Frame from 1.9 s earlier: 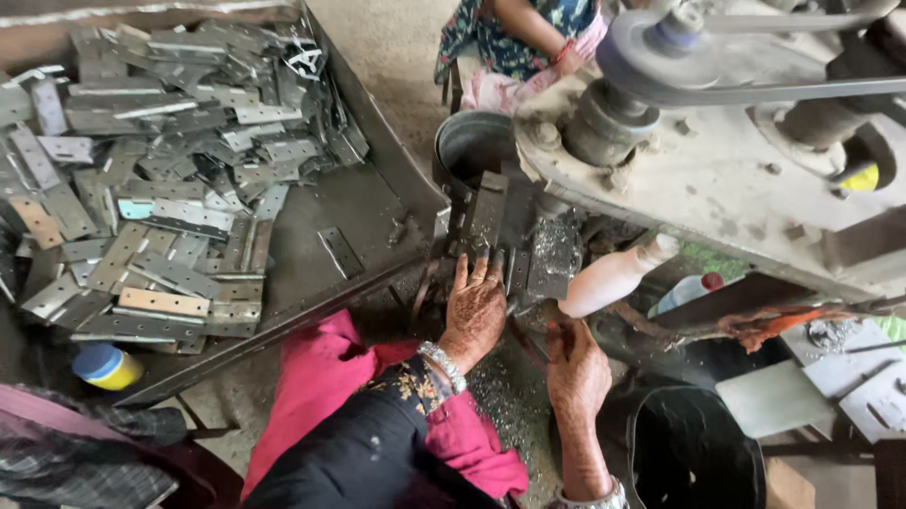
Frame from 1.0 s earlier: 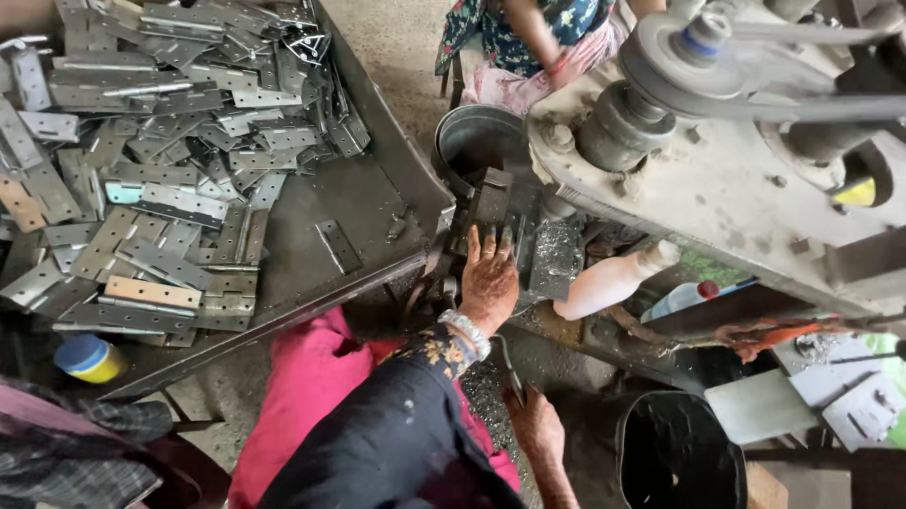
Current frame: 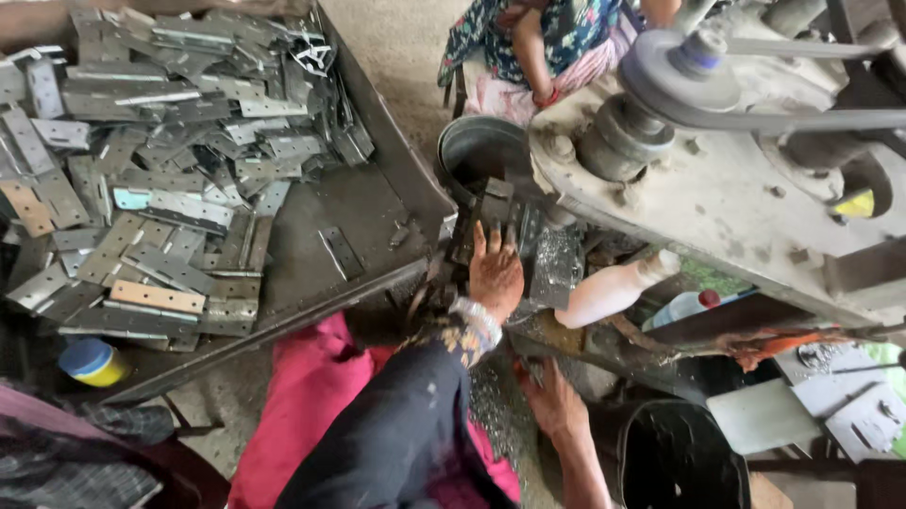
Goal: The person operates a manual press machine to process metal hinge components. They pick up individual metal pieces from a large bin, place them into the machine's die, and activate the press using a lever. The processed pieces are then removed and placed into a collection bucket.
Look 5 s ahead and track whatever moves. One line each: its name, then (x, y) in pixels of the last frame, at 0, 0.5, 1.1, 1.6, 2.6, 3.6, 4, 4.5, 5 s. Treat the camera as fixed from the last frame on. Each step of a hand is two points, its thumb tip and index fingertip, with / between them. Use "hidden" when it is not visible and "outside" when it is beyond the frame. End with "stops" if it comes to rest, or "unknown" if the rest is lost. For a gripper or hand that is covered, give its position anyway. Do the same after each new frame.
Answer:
metal press lever: (518, 365) (543, 383) (534, 354) (535, 344) (520, 349) (519, 381) (519, 372) (514, 378) (520, 365)
grey steel hinge: (341, 253) (341, 253) (326, 236) (328, 222) (509, 267) (519, 239) (520, 227) (523, 237) (523, 239)
left hand: (514, 263)/(508, 249) (446, 260)/(440, 259) (335, 238)/(332, 236) (336, 233)/(334, 229) (501, 284)/(501, 271) (517, 273)/(516, 247) (515, 264)/(511, 248) (514, 266)/(509, 254) (521, 277)/(516, 249)
right hand: (515, 382)/(532, 373) (562, 373)/(578, 360) (551, 323)/(564, 317) (553, 321)/(565, 312) (535, 342)/(548, 328) (509, 390)/(525, 387) (512, 389)/(528, 391) (515, 392)/(529, 387) (532, 367)/(550, 347)

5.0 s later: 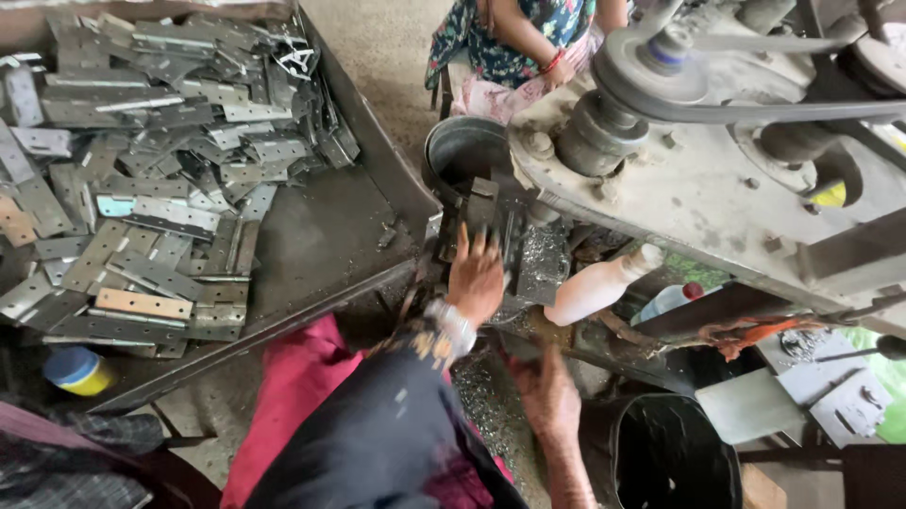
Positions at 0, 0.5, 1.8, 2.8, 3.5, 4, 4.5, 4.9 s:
metal press lever: (507, 361) (521, 356) (514, 381) (503, 390) (512, 380) (519, 355) (525, 353) (517, 352)
grey steel hinge: (503, 235) (516, 247) (501, 264) (502, 234) (508, 215) stops
left hand: (505, 274)/(500, 247) (530, 274)/(521, 273) (501, 290)/(495, 275) (495, 266)/(491, 249) (432, 281)/(429, 267) (286, 256)/(285, 253) (158, 230)/(133, 205) (186, 252)/(191, 236)
right hand: (519, 361)/(536, 342) (528, 356)/(545, 335) (509, 388)/(521, 395) (502, 390)/(508, 397) (526, 366)/(524, 369) (538, 335)/(545, 334) (553, 336)/(558, 336) (534, 335)/(539, 330)

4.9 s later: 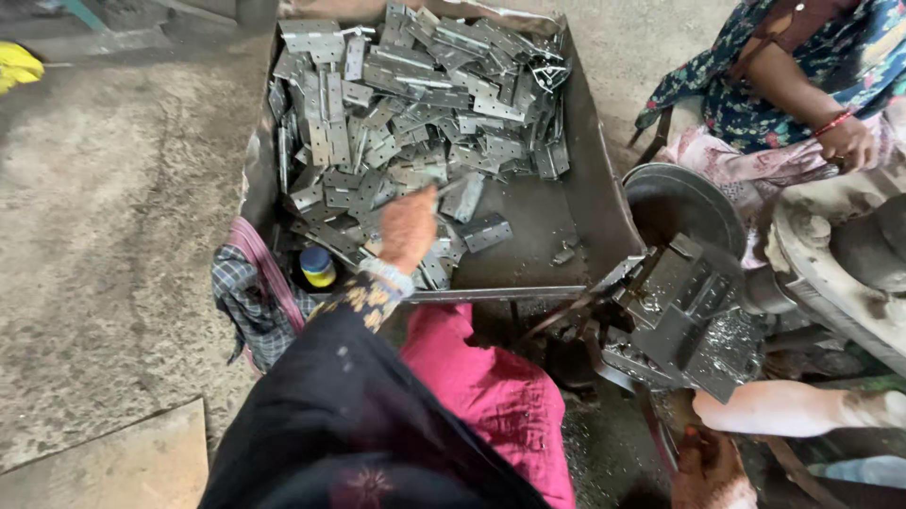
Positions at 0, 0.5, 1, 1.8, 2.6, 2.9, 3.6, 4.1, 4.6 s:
metal press lever: (660, 436) (656, 427) (650, 424) (658, 425) (640, 450) (634, 458) (646, 440) (630, 472) (675, 443)
steel hinge with holes: hidden hidden hidden (645, 315) (694, 321) (691, 332) (708, 307) (718, 309) (678, 374)
left hand: (420, 207)/(428, 196) (470, 232)/(471, 220) (408, 260)/(400, 214) (620, 327)/(640, 315) (682, 360)/(681, 336) (675, 358)/(678, 335) (690, 341)/(696, 320) (700, 333)/(699, 315) (655, 380)/(669, 360)
right hand: (689, 429)/(697, 427) (688, 423)/(700, 424) (679, 428)/(690, 425) (682, 437)/(697, 435) (628, 471)/(637, 482) (627, 476)/(637, 486) (635, 468)/(641, 486) (631, 477)/(638, 488) (711, 440)/(737, 441)

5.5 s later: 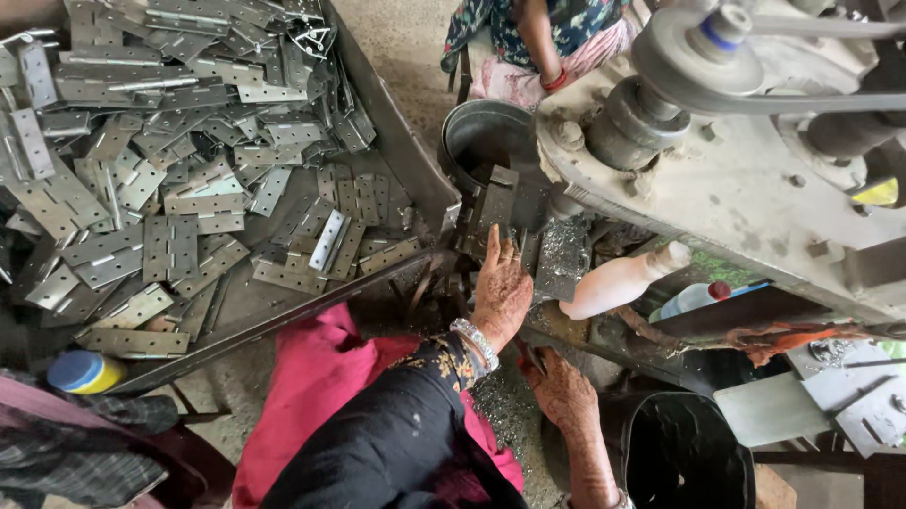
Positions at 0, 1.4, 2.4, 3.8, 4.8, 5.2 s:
metal press lever: (528, 355) (518, 362) (532, 348) (526, 364) (521, 381) (518, 384)
steel hinge with holes: (521, 254) (522, 214) (530, 211) (530, 211) hidden hidden
shiny silver hinge: (328, 240) (328, 240) (416, 244) (521, 251) (525, 223) (529, 213)
left hand: (518, 286)/(510, 277) (518, 248)/(513, 232) (399, 245)/(399, 232) (522, 278)/(513, 261) (523, 259)/(520, 243) (531, 242)/(527, 225)
right hand: (525, 363)/(542, 355) (524, 381)/(537, 380) (544, 335)/(558, 327) (518, 381)/(537, 374) (515, 392)/(529, 400) (514, 394)/(532, 397)

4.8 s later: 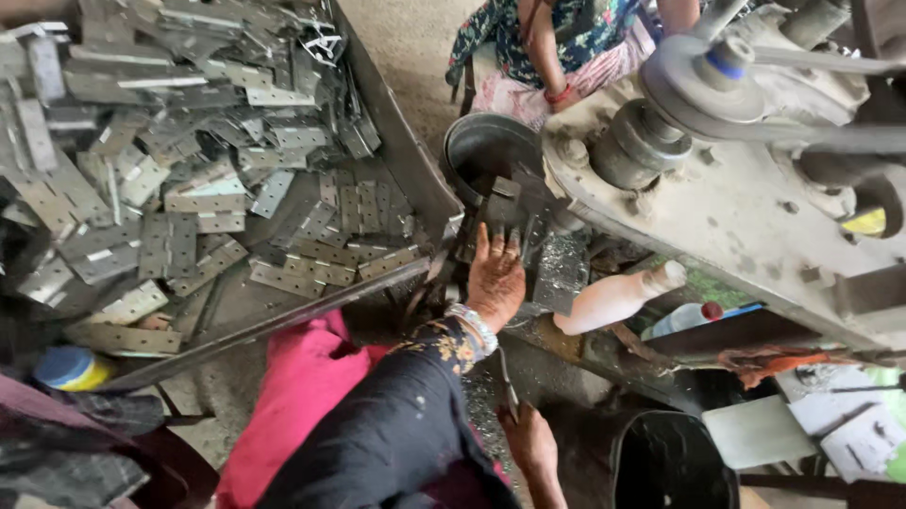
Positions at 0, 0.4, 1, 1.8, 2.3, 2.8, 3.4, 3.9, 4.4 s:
metal press lever: (511, 394) (508, 397) (526, 368) (514, 398) (511, 395) (516, 384) (512, 383) (521, 379) (524, 368)
shiny silver hinge: (521, 238) (525, 228) (530, 272) (520, 262) (521, 254) (518, 242) (527, 232) stops
left hand: (517, 272)/(515, 257) (526, 256)/(522, 239) (521, 294)/(528, 278) (521, 289)/(512, 266) (521, 283)/(517, 259) (517, 275)/(513, 255) (524, 264)/(514, 256) (413, 270)/(400, 245) (403, 260)/(397, 242)
right hand: (505, 405)/(519, 414) (504, 408)/(521, 411) (546, 365)/(559, 346) (505, 409)/(522, 411) (506, 407)/(525, 404) (508, 400)/(526, 396) (512, 396)/(531, 395) (540, 374)/(565, 352) (535, 362)/(542, 347)

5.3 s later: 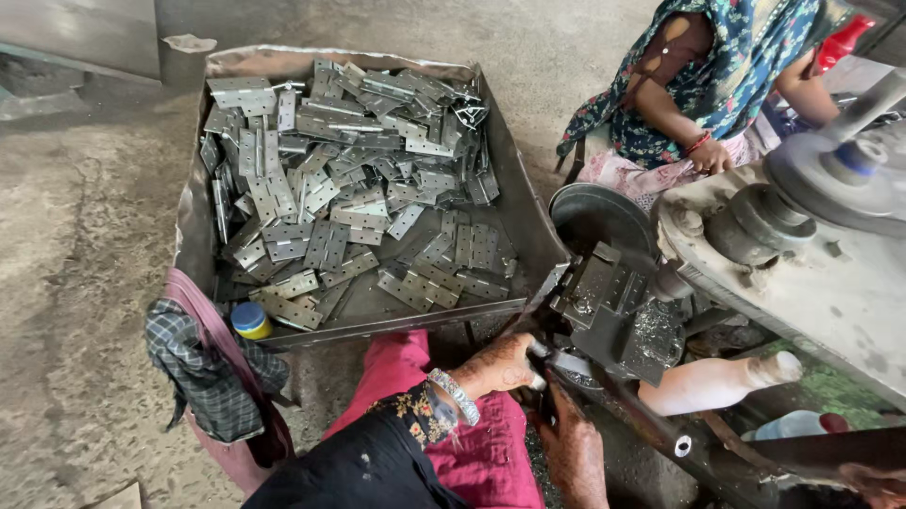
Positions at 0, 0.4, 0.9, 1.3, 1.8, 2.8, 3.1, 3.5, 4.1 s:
metal press lever: (623, 400) (623, 400) (611, 383) (604, 423) (585, 444) (586, 437) (583, 444) (609, 426) (607, 426)
long dull steel hinge: (544, 382) (547, 396) (573, 366) (605, 339) (617, 312) (630, 289) (623, 297) (622, 337) (613, 306)
left hand: (547, 387)/(545, 355) (540, 383)/(530, 367) (560, 338)/(561, 321) (604, 364)/(599, 342) (610, 345)/(607, 328) (615, 324)/(613, 307) (610, 324)/(611, 303) (609, 361)/(620, 351) (604, 363)/(599, 348)
right hand: (542, 421)/(556, 379) (552, 406)/(547, 388) (622, 403)/(636, 377) (610, 445)/(626, 430) (580, 458)/(594, 466) (585, 462)/(594, 472) (584, 452)/(595, 450) (626, 412)/(641, 407) (604, 443)/(624, 432)

